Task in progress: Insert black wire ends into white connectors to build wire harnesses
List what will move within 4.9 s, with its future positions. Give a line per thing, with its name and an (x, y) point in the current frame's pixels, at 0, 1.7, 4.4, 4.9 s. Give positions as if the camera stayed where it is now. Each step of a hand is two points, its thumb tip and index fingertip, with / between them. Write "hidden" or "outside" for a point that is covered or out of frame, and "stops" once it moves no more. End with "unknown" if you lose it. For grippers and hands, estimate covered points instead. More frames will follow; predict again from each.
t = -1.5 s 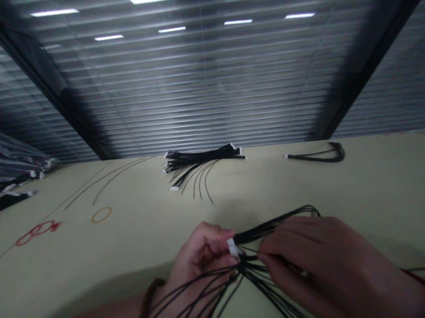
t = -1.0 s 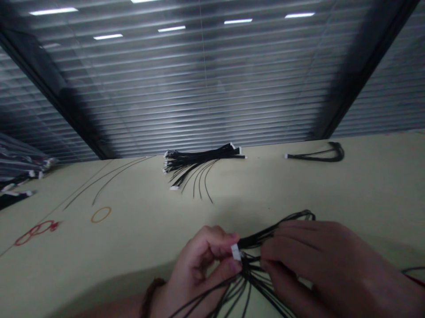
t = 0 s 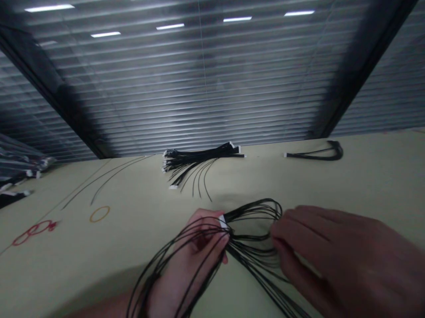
black wire harness with white connector: (228, 235) (233, 246) (232, 245) (239, 257)
right hand: (246, 245)/(254, 249) (268, 240)/(263, 247) (304, 231)/(314, 245) (273, 245)/(273, 267)

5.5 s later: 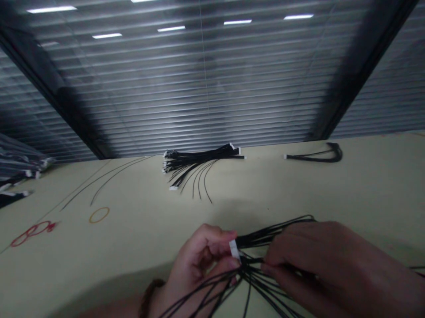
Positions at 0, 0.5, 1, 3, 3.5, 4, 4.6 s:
black wire harness with white connector: (241, 262) (246, 268) (244, 261) (228, 237) (235, 254) (238, 259) (243, 266)
left hand: (237, 259)/(237, 242) (241, 267)/(243, 248) (243, 259)/(238, 243) (230, 234)/(222, 223) (235, 250)/(226, 233) (236, 254)/(229, 237) (242, 260)/(236, 243)
right hand: (271, 265)/(275, 284) (267, 263)/(270, 284) (257, 246)/(259, 263) unknown

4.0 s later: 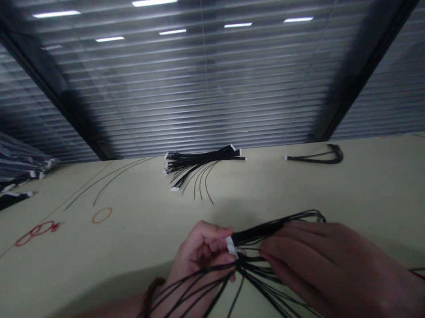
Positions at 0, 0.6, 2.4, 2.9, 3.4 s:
left hand: (237, 254)/(230, 237) (243, 260)/(237, 243) (240, 252)/(229, 234) (238, 254)/(231, 240) (237, 254)/(232, 241)
right hand: (280, 256)/(263, 259) (268, 265)/(263, 278) (303, 236)/(319, 256) (278, 255)/(282, 274) (279, 259)/(285, 280)

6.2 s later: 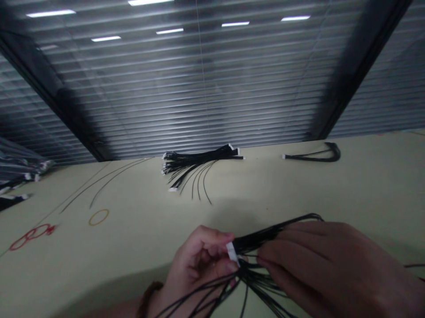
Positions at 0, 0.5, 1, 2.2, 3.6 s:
black wire harness with white connector: (240, 265) (244, 271) (231, 241) (232, 246) (243, 266)
left hand: (237, 259)/(231, 244) (239, 268)/(237, 249) (229, 239)/(225, 229) (232, 245)/(224, 231) (238, 265)/(236, 248)
right hand: (283, 257)/(263, 268) (270, 261)/(262, 277) (259, 273)/(253, 285) (382, 131)/(316, 174) (264, 255)/(260, 273)

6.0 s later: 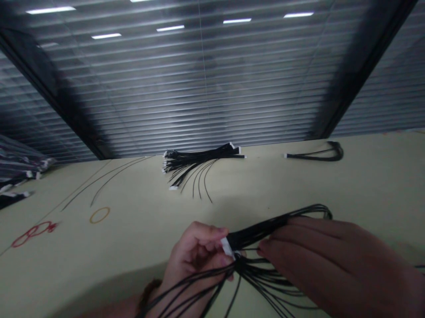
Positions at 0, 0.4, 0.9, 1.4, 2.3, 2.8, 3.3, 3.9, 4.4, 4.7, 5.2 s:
black wire harness with white connector: (236, 259) (239, 263) (228, 234) (231, 237) (232, 238) (233, 244) (235, 254) (238, 261) (244, 268) (233, 241) (224, 229)
left hand: (232, 256)/(225, 236) (235, 261)/(231, 245) (230, 231)/(221, 222) (230, 235)/(223, 226) (233, 235)/(226, 225) (233, 242)/(223, 229) (233, 249)/(226, 234) (229, 258)/(228, 243) (231, 265)/(234, 251) (233, 243)/(226, 232) (223, 226)/(218, 216)
right hand: (292, 261)/(263, 257) (297, 280)/(273, 281) (265, 268)/(261, 287) (265, 263)/(259, 275) (265, 240)/(266, 257) (329, 147)/(312, 192) (299, 252)/(299, 261) (285, 257)/(278, 264) (276, 260)/(269, 281) (273, 245)/(263, 249) (258, 256)/(255, 276)

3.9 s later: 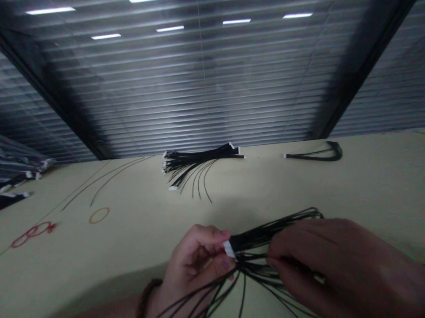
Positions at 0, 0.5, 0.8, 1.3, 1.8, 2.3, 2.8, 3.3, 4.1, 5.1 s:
black wire harness with white connector: (238, 261) (244, 268) (232, 242) (224, 230) (227, 234) (231, 241) (228, 235) (226, 236) (234, 257) (239, 264)
left hand: (229, 258)/(227, 243) (231, 265)/(233, 251) (233, 243)/(226, 232) (222, 226)/(218, 216) unknown
right hand: (284, 257)/(277, 264) (275, 260)/(268, 281) (272, 245)/(262, 249) (257, 256)/(254, 276) (248, 256)/(258, 290) (251, 267)/(256, 290) (320, 229)/(324, 259) (297, 238)/(299, 245) (279, 253)/(262, 257) (280, 268)/(264, 271)

